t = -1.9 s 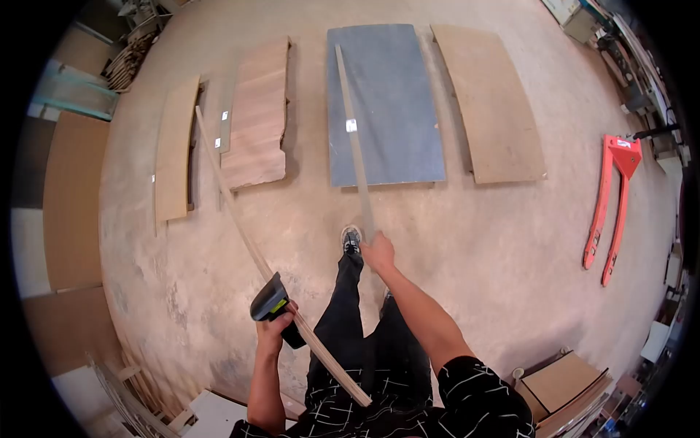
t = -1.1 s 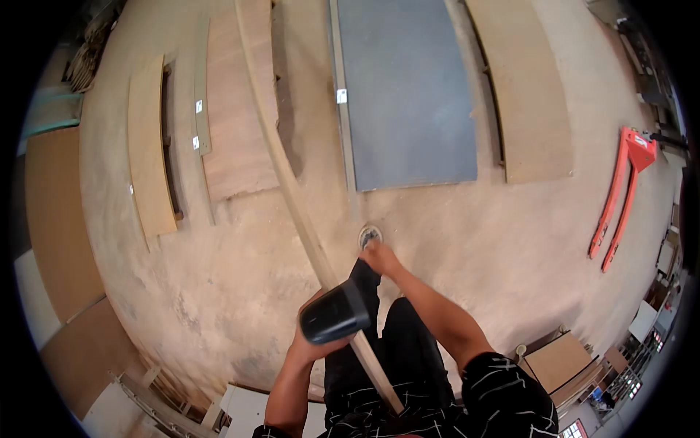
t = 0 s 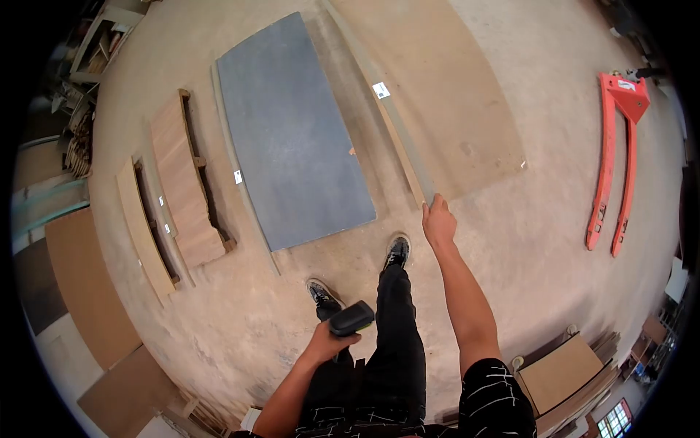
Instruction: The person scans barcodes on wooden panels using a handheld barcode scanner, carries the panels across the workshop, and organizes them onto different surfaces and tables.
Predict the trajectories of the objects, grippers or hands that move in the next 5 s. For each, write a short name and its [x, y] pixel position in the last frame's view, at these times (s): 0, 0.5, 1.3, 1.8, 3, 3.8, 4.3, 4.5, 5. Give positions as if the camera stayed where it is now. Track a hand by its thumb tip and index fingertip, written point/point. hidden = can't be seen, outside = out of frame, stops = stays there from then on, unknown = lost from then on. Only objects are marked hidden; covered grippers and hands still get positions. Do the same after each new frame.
black handheld barcode scanner: [351, 320] [353, 330] [374, 416] outside outside outside stops
long thin labeled wooden strip: [382, 92] [392, 110] [387, 128] [387, 128] hidden hidden hidden hidden hidden
left hand: [357, 338]/[354, 324] [361, 345]/[354, 330] [370, 427]/[371, 417] outside outside outside stops
right hand: [425, 207]/[437, 199] [430, 221]/[441, 214] [408, 410]/[408, 411] outside outside outside outside outside outside

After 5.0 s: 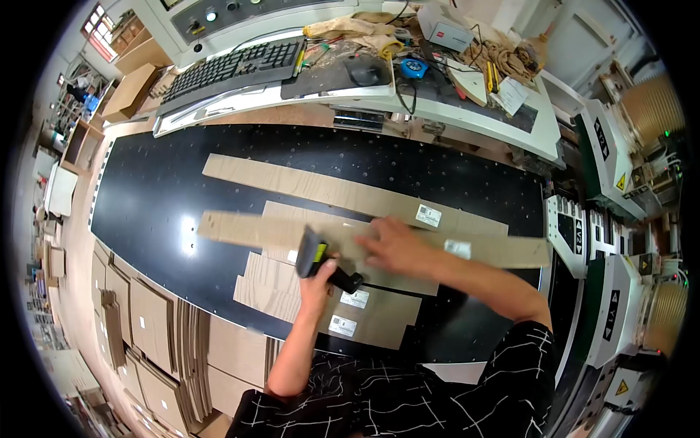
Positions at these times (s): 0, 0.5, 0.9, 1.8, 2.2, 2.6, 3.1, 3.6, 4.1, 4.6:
black handheld barcode scanner: [314, 255] [275, 291] [276, 288] [278, 289] [274, 287] [276, 288] [226, 413] outside outside outside
long labeled wooden plank with drilled holes: [377, 241] [352, 292] [354, 292] [356, 292] [364, 292] [363, 290] [275, 403] outside outside outside
long labeled wooden plank: [355, 196] [384, 173] [439, 149] [466, 153] [476, 156] [468, 157] [400, 278] [400, 278] hidden hidden
left hand: [332, 261]/[326, 250] [287, 290]/[290, 290] [288, 290]/[288, 288] [289, 289]/[289, 290] [288, 288]/[291, 287] [288, 287]/[286, 283] [234, 412]/[227, 404] outside outside outside
right hand: [372, 259]/[361, 236] [397, 189]/[395, 164] [465, 165]/[462, 145] [482, 173]/[490, 167] [476, 170]/[481, 164] [470, 172]/[472, 166] [412, 384]/[394, 352] outside outside outside

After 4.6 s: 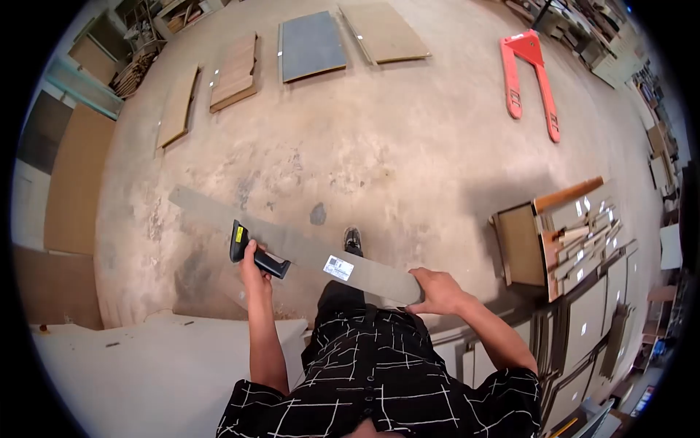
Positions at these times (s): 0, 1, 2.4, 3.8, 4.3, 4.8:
black handheld barcode scanner: [242, 243] [320, 37] [367, 19] [459, 54] [489, 147] [561, 232]
long labeled wooden plank with drilled holes: [297, 249] [412, 61] [361, 26] [366, 32] stops
left hand: [252, 240]/[260, 247] [328, 37]/[328, 42] [373, 15]/[369, 21] [449, 49]/[448, 54] [481, 133]/[481, 136] [555, 221]/[551, 219]
right hand: [412, 307]/[413, 274] [426, 65]/[439, 70] [372, 30]/[376, 30] outside [514, 48]/[528, 56] [646, 239]/[651, 252]

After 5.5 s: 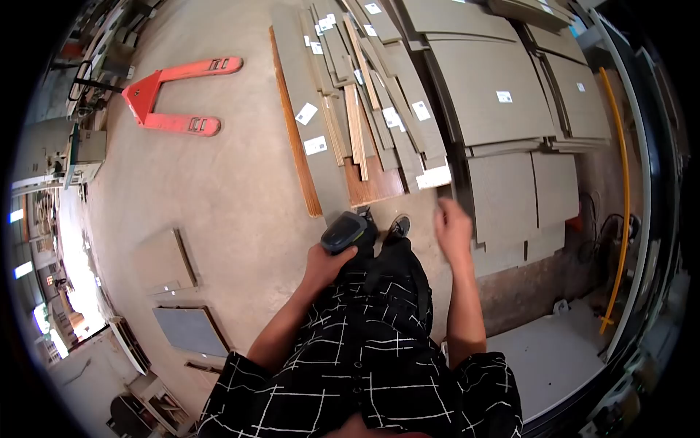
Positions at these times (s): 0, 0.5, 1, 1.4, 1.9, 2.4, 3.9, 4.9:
black handheld barcode scanner: [345, 232] [315, 184] [311, 189] [311, 184] [314, 196] [293, 179] [247, 425] [226, 428]
short narrow labeled wooden strip: hidden [322, 25] [329, 21] [331, 22] [335, 21] [319, 39] [228, 430] [198, 387]
short narrow labeled wooden strip: hidden hidden hidden hidden hidden [319, 49] [230, 435] [229, 433]
short narrow labeled wooden strip: hidden hidden hidden hidden hidden [315, 56] [236, 436] [234, 435]
left hand: [354, 250]/[347, 243] [327, 194]/[323, 200] [326, 192]/[324, 199] [326, 186]/[325, 194] [332, 197]/[328, 204] [303, 176]/[302, 173] [248, 430]/[232, 420] outside/[227, 430]
right hand: [439, 211]/[442, 203] [366, 125]/[373, 100] [323, 63]/[346, 40] [324, 62]/[347, 38] [333, 60]/[348, 36] [355, 96]/[358, 58] [232, 433]/[216, 429] [205, 394]/[200, 390]

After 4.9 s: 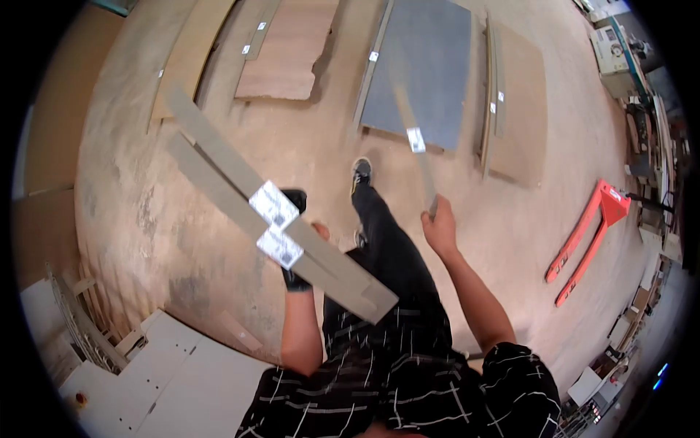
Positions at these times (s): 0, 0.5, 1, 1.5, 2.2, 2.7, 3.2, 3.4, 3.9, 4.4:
black handheld barcode scanner: [293, 205] [313, 91] [317, 59] [269, 79] [288, 59] [450, 93] [520, 124] [508, 128] [497, 124] [459, 92]
short narrow labeled wooden strip: [415, 136] [377, 103] [375, 89] stops
short narrow labeled wooden strip: [269, 200] [303, 71] [307, 43] [287, 34] [324, 18] [502, 132] [513, 146] [511, 143] [504, 145] [519, 94]
short narrow labeled wooden strip: [270, 240] [288, 108] [294, 76] [271, 78] [300, 61] [416, 95] [502, 116] [491, 119] [482, 120] [442, 108]
short wide labeled wooden panel: [276, 224] [294, 92] [300, 59] [279, 59] [312, 39] [442, 91] [515, 113] [504, 117] [492, 114] [448, 100]
left hand: [254, 253]/[304, 236] [307, 97]/[318, 106] [307, 66]/[318, 68] [262, 70]/[293, 66] [290, 44]/[321, 44] [441, 94]/[447, 106] [520, 121]/[520, 129] [504, 125]/[512, 133] [492, 121]/[501, 130] [437, 89]/[459, 105]
right hand: [426, 211]/[435, 196] [368, 130]/[378, 123] [353, 89]/[361, 83] [292, 82]/[302, 69] [319, 63]/[340, 44] [492, 168]/[500, 164] [508, 169]/[513, 166] [506, 167]/[511, 163] [502, 167]/[506, 162] [490, 131]/[491, 117]

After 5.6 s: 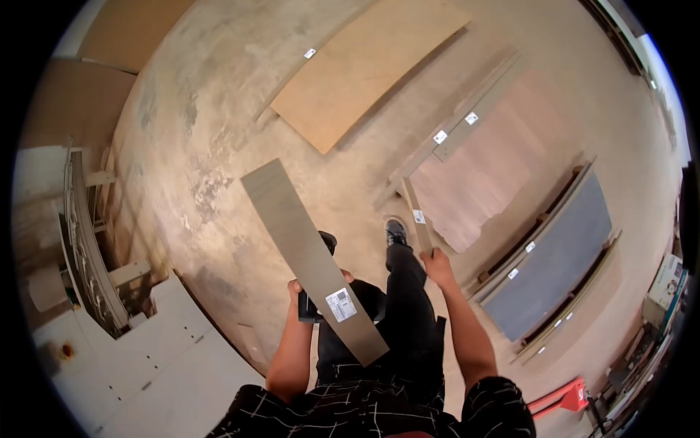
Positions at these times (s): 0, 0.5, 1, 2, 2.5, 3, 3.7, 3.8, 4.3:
black handheld barcode scanner: [325, 244] [229, 131] [198, 122] [246, 114] [327, 233] outside outside outside outside
short narrow labeled wooden strip: [418, 215] [308, 91] [287, 86] [287, 86] [287, 86] hidden hidden hidden hidden
short wide labeled wooden panel: [313, 263] [219, 138] [212, 105] [262, 107] [405, 272] outside outside outside outside
left hand: [294, 284]/[335, 266] [203, 150]/[233, 145] [198, 114]/[220, 114] [246, 114]/[257, 120] [306, 262]/[318, 251] outside outside outside outside
right hand: [421, 253]/[429, 256] [290, 109]/[301, 115] [263, 124]/[277, 126] [241, 165]/[272, 145] [348, 335]/[386, 336] outside outside outside outside

